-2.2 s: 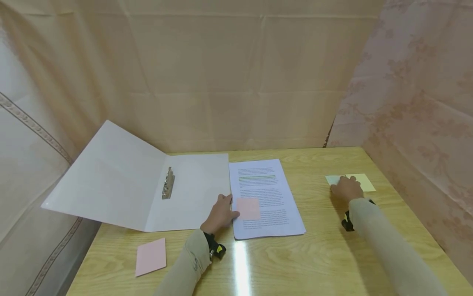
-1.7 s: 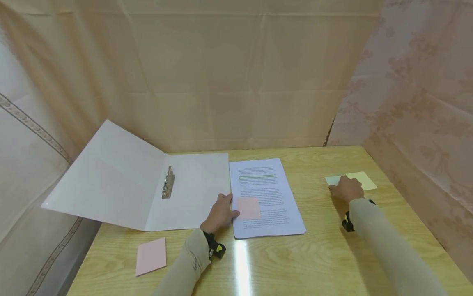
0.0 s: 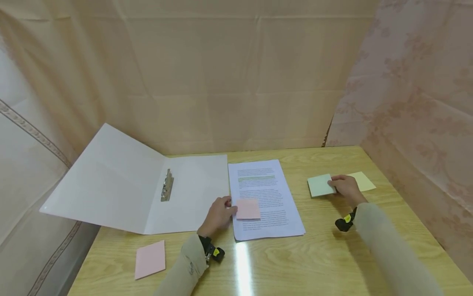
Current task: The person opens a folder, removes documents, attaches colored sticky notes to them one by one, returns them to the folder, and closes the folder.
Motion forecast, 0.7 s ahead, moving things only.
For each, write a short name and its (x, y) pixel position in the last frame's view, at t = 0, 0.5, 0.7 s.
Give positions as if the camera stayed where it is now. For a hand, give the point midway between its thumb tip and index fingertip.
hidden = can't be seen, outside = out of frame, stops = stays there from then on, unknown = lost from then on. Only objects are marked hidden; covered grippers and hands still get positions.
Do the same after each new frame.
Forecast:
green sticky note pad: (321, 185) (307, 182) (301, 181)
right hand: (329, 180) (314, 176) (310, 176)

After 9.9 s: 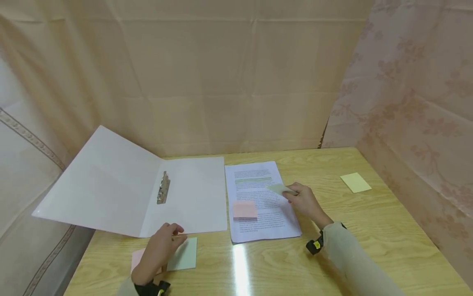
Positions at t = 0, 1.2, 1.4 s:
left hand: (185, 235) (208, 209) unknown

